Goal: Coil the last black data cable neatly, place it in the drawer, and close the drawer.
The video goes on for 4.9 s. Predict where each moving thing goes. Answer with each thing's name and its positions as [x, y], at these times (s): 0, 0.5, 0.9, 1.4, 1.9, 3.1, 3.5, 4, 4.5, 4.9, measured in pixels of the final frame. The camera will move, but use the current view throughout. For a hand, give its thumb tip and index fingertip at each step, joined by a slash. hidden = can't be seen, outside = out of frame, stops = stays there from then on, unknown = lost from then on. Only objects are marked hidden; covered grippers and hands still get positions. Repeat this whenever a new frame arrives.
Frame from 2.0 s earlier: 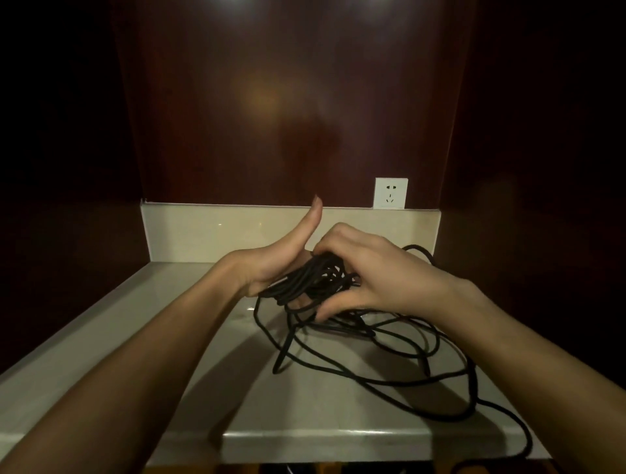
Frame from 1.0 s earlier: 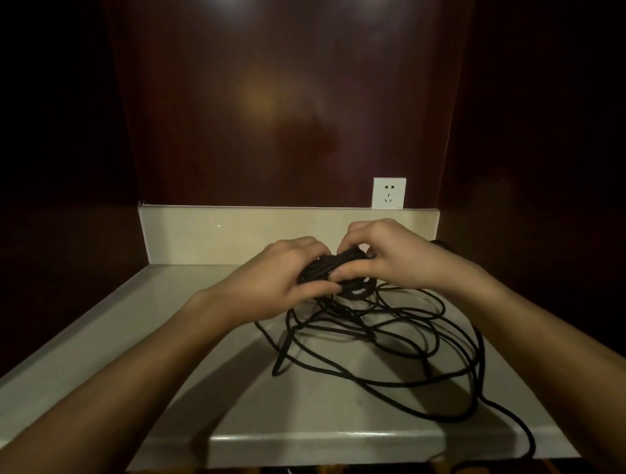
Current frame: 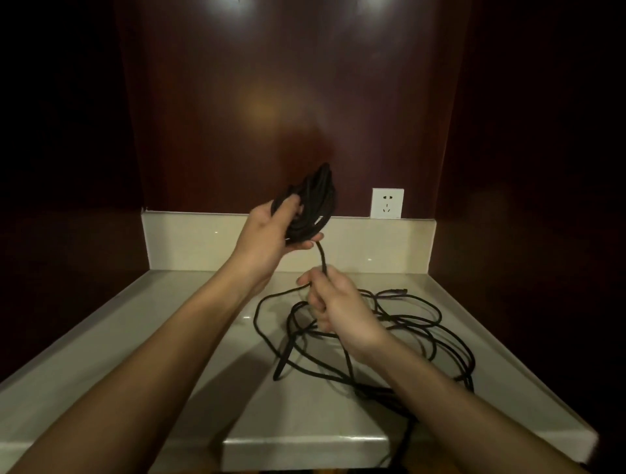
coiled black data cable: [309, 203] [316, 235] [338, 302] [341, 263] [307, 238] [325, 256] [297, 256] [312, 318] [319, 276] [297, 230]
left hand: [298, 201]/[312, 211] [306, 229]/[296, 227] [336, 291]/[325, 303] [335, 262]/[351, 275] [294, 230]/[305, 240] [317, 248]/[328, 268] [282, 249]/[275, 254] [309, 305]/[308, 319] [318, 291]/[326, 300] [286, 230]/[302, 243]
right hand: [314, 266]/[303, 280] [311, 308]/[318, 325] [353, 256]/[359, 252] [330, 284]/[320, 260] [311, 316]/[304, 322] [310, 293]/[303, 314] [317, 307]/[318, 308] [319, 285]/[338, 272] [316, 287]/[315, 294] [321, 272]/[308, 276]

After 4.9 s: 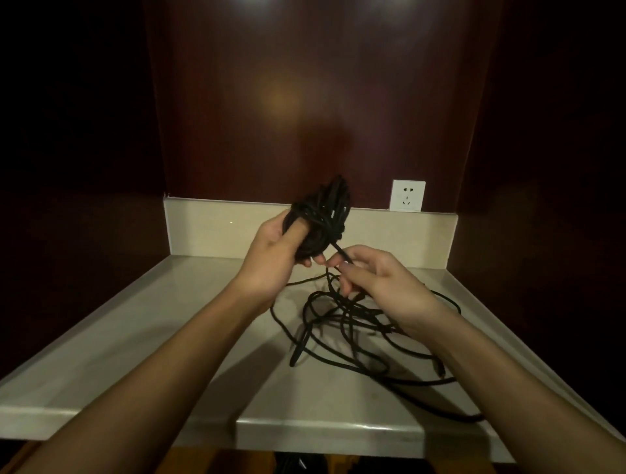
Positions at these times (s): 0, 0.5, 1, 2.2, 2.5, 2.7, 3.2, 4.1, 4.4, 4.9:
coiled black data cable: [319, 218] [312, 183] [331, 260] [331, 289] [305, 245] [295, 247] [318, 263] [288, 224] [313, 232] [329, 231]
left hand: [308, 217]/[324, 230] [300, 181]/[299, 190] [318, 243]/[317, 233] [355, 284]/[347, 283] [321, 232]/[310, 227] [312, 232]/[302, 225] [339, 252]/[331, 251] [280, 197]/[297, 205] [303, 205]/[327, 207] [314, 206]/[333, 205]
right hand: [341, 261]/[327, 264] [359, 274]/[361, 282] [373, 256]/[363, 251] [351, 273]/[351, 246] [380, 307]/[374, 229] [414, 307]/[400, 273] [338, 270]/[338, 231] [390, 253]/[372, 231] [372, 279]/[350, 280] [372, 217]/[344, 247]

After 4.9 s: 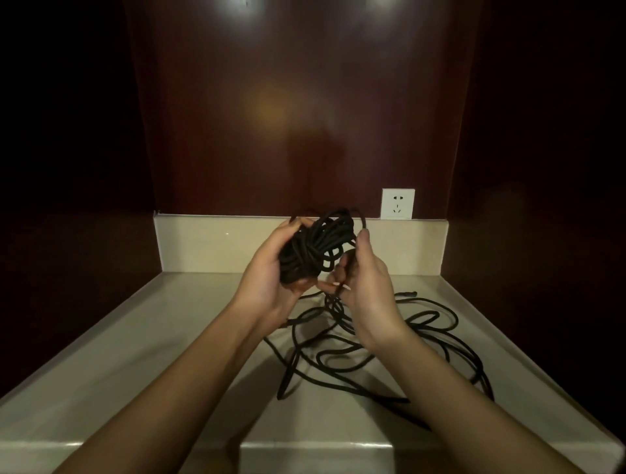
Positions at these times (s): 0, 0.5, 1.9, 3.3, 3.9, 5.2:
coiled black data cable: [316, 246] [276, 210] [315, 222] [309, 246] [300, 262] [312, 272]
left hand: [300, 221]/[318, 221] [257, 192]/[269, 194] [300, 196]/[315, 204] [301, 213]/[310, 220] [304, 219]/[322, 234] [313, 245]/[296, 258]
right hand: [359, 230]/[332, 261] [314, 311]/[316, 352] [302, 241]/[300, 264] [300, 299]/[298, 296] [307, 224]/[288, 219] [308, 300]/[295, 300]

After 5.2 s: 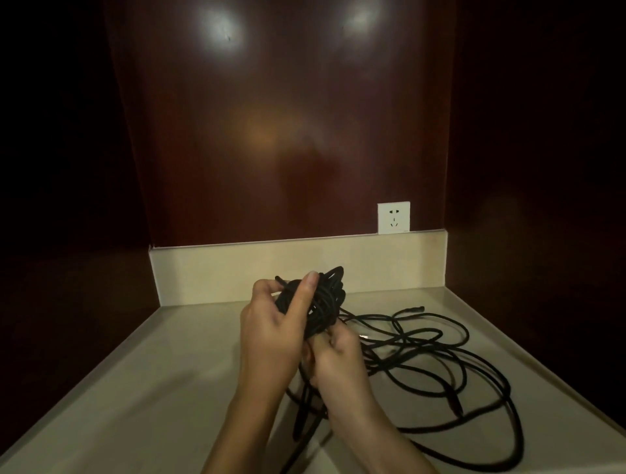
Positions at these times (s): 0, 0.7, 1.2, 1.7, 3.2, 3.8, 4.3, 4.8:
coiled black data cable: [313, 301] [295, 310] [319, 358] [330, 353] [291, 298] [275, 287] [293, 301] [316, 347]
left hand: [312, 275]/[295, 287] [295, 288]/[283, 283] [335, 312]/[342, 324] [328, 318]/[340, 312] [276, 273]/[280, 274] [246, 280]/[257, 267] [295, 290]/[281, 281] [326, 324]/[323, 317]
right hand: [311, 331]/[298, 332] [321, 357]/[333, 356] [336, 356]/[368, 307] [291, 265]/[296, 289] [290, 391]/[279, 344] [313, 342]/[309, 322] [312, 354]/[311, 363] [349, 308]/[340, 301]

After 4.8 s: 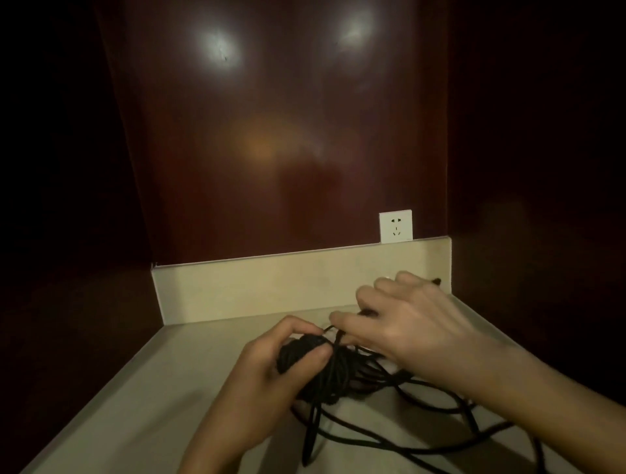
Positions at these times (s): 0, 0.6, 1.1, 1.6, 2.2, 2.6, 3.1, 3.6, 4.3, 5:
coiled black data cable: [321, 367] [319, 331] [313, 306] [299, 303] [327, 304] [327, 299] [322, 293] [320, 291] [335, 301] [346, 311]
left hand: [330, 344]/[328, 337] [310, 317]/[326, 307] [310, 315]/[314, 288] [289, 311]/[315, 311] [326, 320]/[315, 266] [334, 317]/[314, 279] [335, 318]/[334, 292] [337, 320]/[343, 310] [344, 323]/[367, 336] unknown
right hand: [353, 326]/[344, 317] [345, 321]/[327, 322] [344, 319]/[330, 313] [345, 314]/[325, 307] [355, 303]/[352, 298] [344, 305]/[354, 300] [353, 297]/[355, 316] [327, 307]/[362, 326] [352, 301]/[338, 319] [385, 311]/[374, 334]

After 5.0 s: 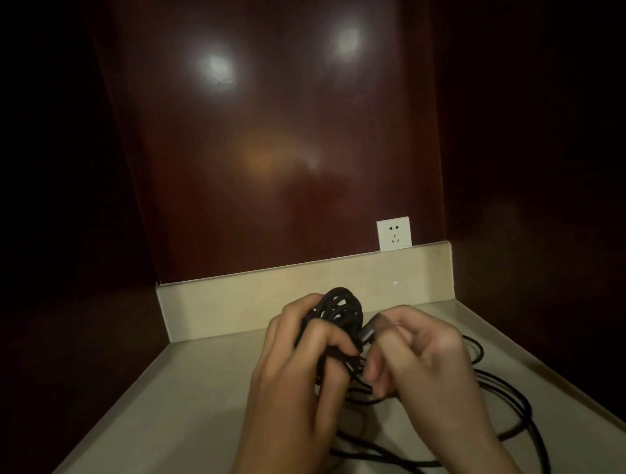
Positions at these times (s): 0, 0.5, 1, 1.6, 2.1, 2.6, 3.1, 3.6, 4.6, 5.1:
coiled black data cable: [335, 326] [327, 351] [293, 360] [249, 381] [283, 442] outside outside outside hidden hidden
right hand: [373, 325]/[362, 348] [381, 310]/[373, 333] [334, 312]/[326, 322] [283, 322]/[280, 330] [307, 373]/[305, 385] [376, 469]/outside outside outside [458, 369]/[462, 375] [447, 396]/[451, 389]

